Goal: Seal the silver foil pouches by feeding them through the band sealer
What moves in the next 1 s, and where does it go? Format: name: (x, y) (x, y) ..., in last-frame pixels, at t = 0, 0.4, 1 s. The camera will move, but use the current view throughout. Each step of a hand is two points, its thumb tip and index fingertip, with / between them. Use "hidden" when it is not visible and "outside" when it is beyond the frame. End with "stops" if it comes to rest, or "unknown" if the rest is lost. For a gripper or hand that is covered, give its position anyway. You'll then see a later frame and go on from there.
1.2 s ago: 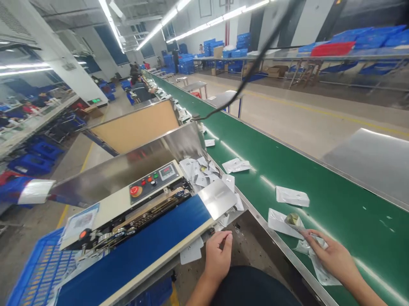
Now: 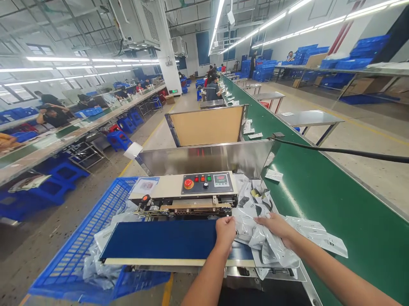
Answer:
bunch of silver foil pouches: (275, 243) (269, 247) (275, 259)
right hand: (252, 219)/(255, 221) (247, 217)/(249, 221) (255, 231)/(256, 232)

